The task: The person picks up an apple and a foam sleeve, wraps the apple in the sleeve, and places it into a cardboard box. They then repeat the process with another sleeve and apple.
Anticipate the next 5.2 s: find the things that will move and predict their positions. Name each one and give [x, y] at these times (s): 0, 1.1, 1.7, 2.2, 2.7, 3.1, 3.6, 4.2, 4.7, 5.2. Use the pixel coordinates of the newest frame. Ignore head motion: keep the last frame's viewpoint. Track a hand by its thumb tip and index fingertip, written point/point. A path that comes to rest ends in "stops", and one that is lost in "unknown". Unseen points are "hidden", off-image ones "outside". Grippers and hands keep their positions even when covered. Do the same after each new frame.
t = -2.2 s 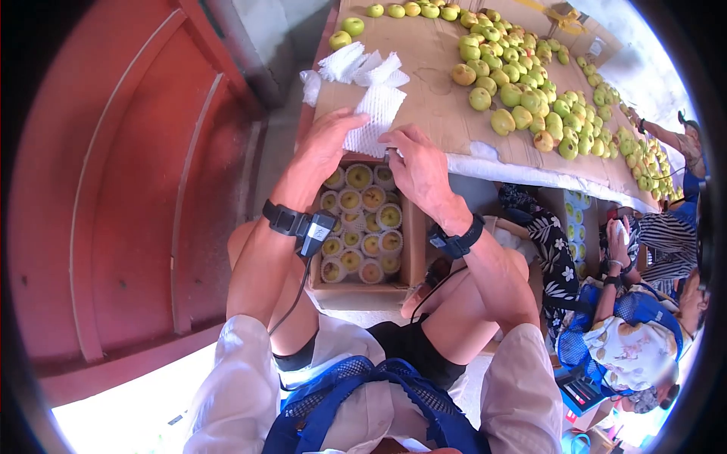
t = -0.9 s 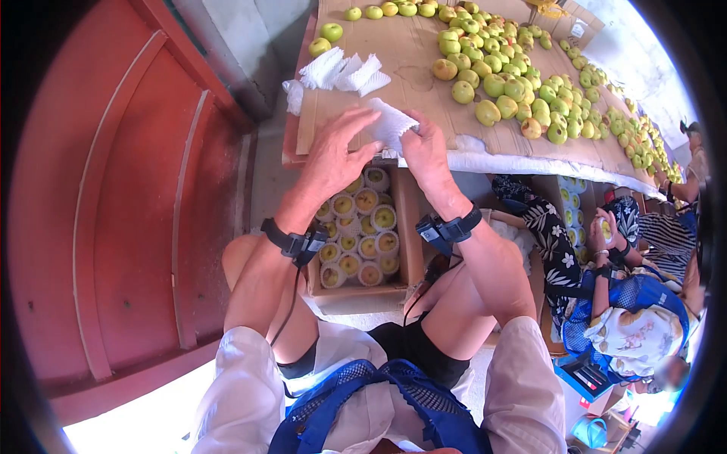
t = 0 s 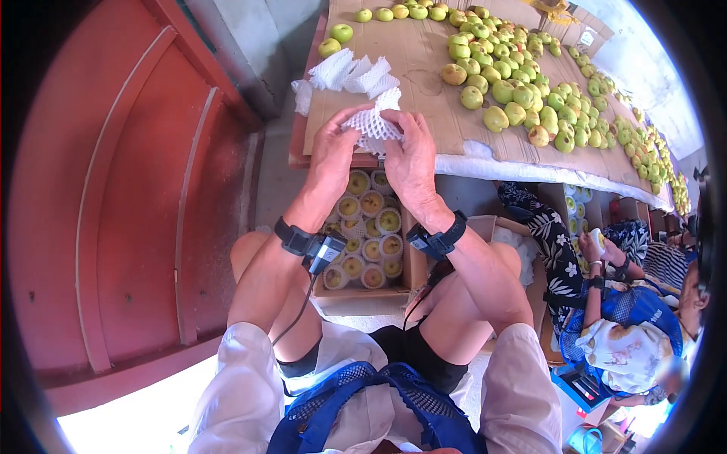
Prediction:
white foam net sleeve: [374, 125] [374, 129] [383, 125] [381, 127] [385, 129] [385, 127] [383, 134] [390, 133] [372, 127] [362, 125]
left hand: [363, 130]/[371, 108] [357, 138]/[371, 124] [358, 132]/[363, 123] [354, 121]/[370, 109] [364, 124]/[374, 119] [366, 125]/[375, 119] [366, 126]/[377, 123] [374, 130]/[373, 120] [358, 126]/[365, 118] [358, 122]/[366, 98]
right hand: [391, 140]/[388, 118] [407, 121]/[391, 122] [416, 116]/[400, 116] [413, 117]/[393, 109] [406, 121]/[392, 118] [407, 120]/[400, 122] [402, 121]/[395, 125] [406, 119]/[398, 125] [415, 111]/[402, 115] [394, 131]/[392, 126]

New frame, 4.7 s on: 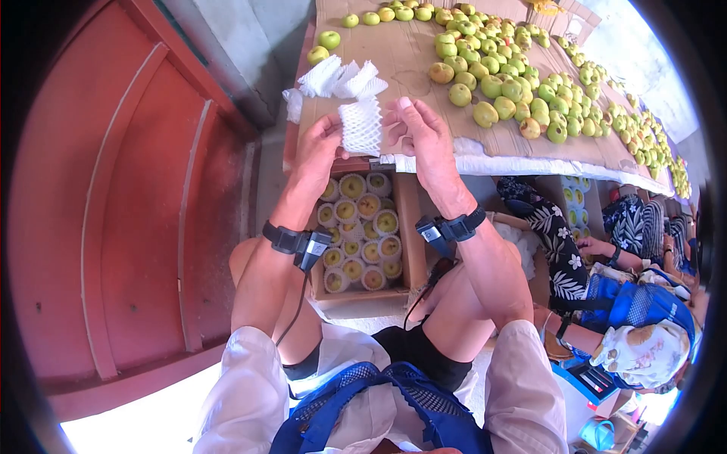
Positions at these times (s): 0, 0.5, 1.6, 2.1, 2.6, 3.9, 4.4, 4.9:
white foam net sleeve: [360, 126] [349, 123] [364, 136] [371, 136] [372, 135] [376, 148] [381, 155] [374, 140]
left hand: [347, 126]/[354, 118] [345, 121]/[353, 98] [351, 134]/[353, 114] [347, 136]/[353, 119] [356, 136]/[356, 117] [346, 129]/[365, 129] [358, 129]/[379, 129] [351, 120]/[375, 110]
right hand: [399, 106]/[387, 110] [380, 126]/[378, 122] [373, 134]/[368, 133] [379, 122]/[372, 121] [388, 118]/[380, 114] [394, 130]/[375, 107] [399, 136]/[377, 109] [397, 120]/[381, 107]

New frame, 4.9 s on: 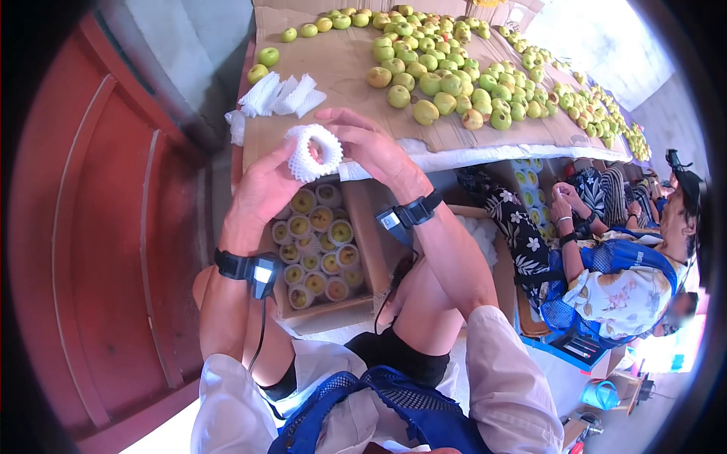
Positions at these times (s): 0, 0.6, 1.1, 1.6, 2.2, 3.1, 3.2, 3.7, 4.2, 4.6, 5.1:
white foam net sleeve: [314, 152] [284, 137] [276, 134] [261, 131] [254, 128] [252, 128] [262, 130] [260, 129] [259, 131] [262, 132] [274, 131]
left hand: [289, 136]/[312, 123] [258, 128]/[273, 117] [250, 127]/[264, 115] [235, 127]/[250, 113] [228, 127]/[241, 113] [228, 125]/[249, 104] [237, 126]/[253, 103] [234, 126]/[250, 113] [234, 127]/[248, 114] [238, 128]/[251, 116] [245, 127]/[258, 122]
right hand: [335, 130]/[319, 118] [334, 130]/[321, 123] [334, 133]/[322, 126] [330, 143]/[319, 137] [328, 150]/[318, 145] [323, 154]/[314, 148] [321, 155]/[313, 148] [320, 157]/[312, 151] [321, 158]/[313, 152] [327, 149]/[319, 144] [403, 50]/[404, 46]

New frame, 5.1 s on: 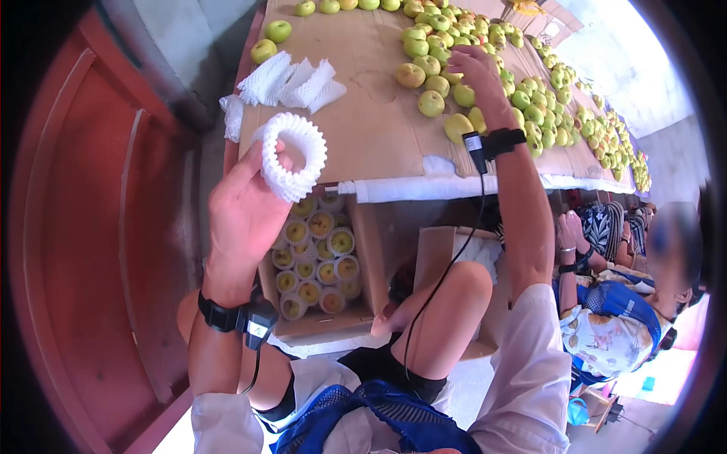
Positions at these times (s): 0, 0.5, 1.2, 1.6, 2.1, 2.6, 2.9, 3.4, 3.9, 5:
white foam net sleeve: [292, 155] [291, 131] [297, 122] [299, 122] [310, 133] [306, 131] [303, 131] [278, 119] [269, 117] [255, 120]
yellow-green apple with red blush: [409, 76] [409, 76] [399, 86] [378, 104] [351, 102] [363, 75] [386, 72] [377, 71] [312, 153] [320, 150]
large green apple with dark marks: [437, 86] [437, 86] [417, 68] [396, 89] [386, 118] stops
yellow-green apple with brown patch: [458, 128] [458, 128] [458, 128] [444, 140] [446, 157] [436, 167] [442, 162] stops
small yellow-green apple: [431, 103] [431, 103] [431, 103] [426, 118] [426, 123] [426, 129] stops
yellow-green apple with dark bruise: hidden [437, 87] hidden hidden hidden [409, 112] stops
left hand: [250, 147]/[269, 138] [252, 126]/[273, 119] [258, 116]/[278, 109] [262, 117]/[284, 108] [285, 121]/[304, 110] [278, 120]/[296, 108] [276, 119]/[295, 109] [245, 111]/[263, 100] [240, 110]/[256, 96] [226, 118]/[244, 109]
right hand: [455, 57]/[453, 51] [432, 58]/[444, 55] [407, 71]/[421, 60] [392, 92]/[393, 76] [384, 130]/[381, 102] [391, 126]/[380, 97] [380, 75]/[375, 55] [376, 81]/[370, 57] [317, 178]/[303, 141] [420, 31]/[423, 17]

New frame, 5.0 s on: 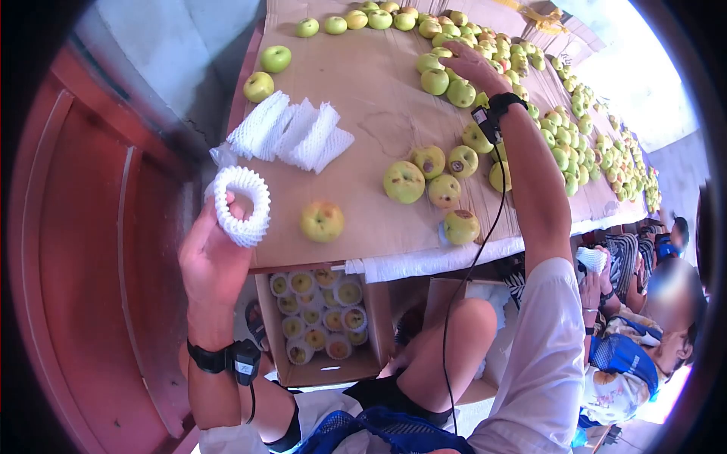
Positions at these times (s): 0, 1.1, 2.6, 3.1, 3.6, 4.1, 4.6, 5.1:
white foam net sleeve: [241, 205] [243, 215] [228, 257] [194, 298] [172, 280] [179, 280] [192, 271] [209, 278]
round green apple: [434, 81] [420, 95] [414, 133] stops
left hand: [206, 204]/[226, 192] [209, 214]/[228, 202] [186, 258]/[204, 230] [156, 304]/[168, 262] [136, 289]/[147, 246] [140, 289]/[154, 242] [152, 282]/[168, 233] [166, 287]/[187, 236]
right hand: [439, 61]/[443, 43] [426, 101]/[419, 81] [387, 181]/[375, 148] [326, 243]/[329, 199] [331, 212]/[295, 222] [318, 244]/[331, 196] [314, 259]/[312, 215] [313, 244]/[322, 202]

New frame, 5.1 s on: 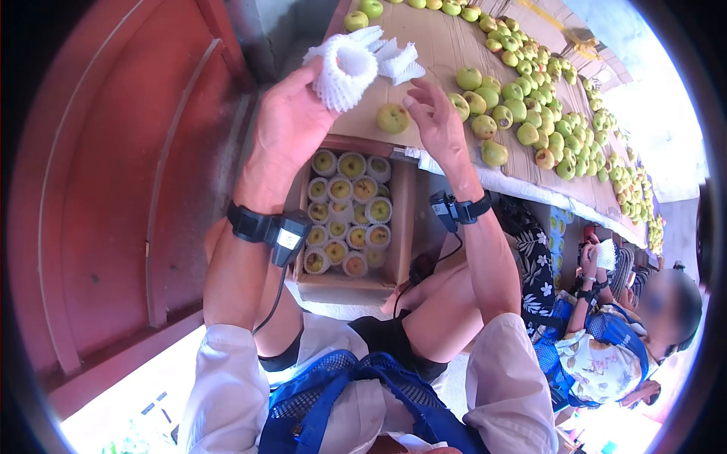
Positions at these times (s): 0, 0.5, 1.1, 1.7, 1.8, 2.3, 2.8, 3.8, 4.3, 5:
white foam net sleeve: [345, 73] [392, 101] [409, 97] [402, 106] [400, 106] [393, 109] [391, 117] [407, 107] [413, 104] [411, 100]
yellow-green apple with red blush: [392, 118] [392, 118] [392, 118] [392, 118] [392, 118] [390, 113] [388, 116] [404, 104] stops
left hand: [314, 59]/[338, 45] [371, 81]/[393, 85] [386, 76]/[405, 69] [381, 82]/[390, 78] [381, 83]/[387, 81] [377, 92]/[379, 97] [372, 95]/[369, 104] [380, 82]/[387, 87] [382, 79]/[388, 89] [371, 72]/[383, 79]
right hand: [403, 103]/[411, 86] [428, 85]/[400, 85] [445, 86]/[429, 86] [428, 94]/[417, 96] [425, 95]/[415, 95] [412, 96]/[409, 98] [413, 104]/[416, 107] [438, 87]/[435, 93] [448, 81]/[442, 84] [457, 80]/[437, 75]

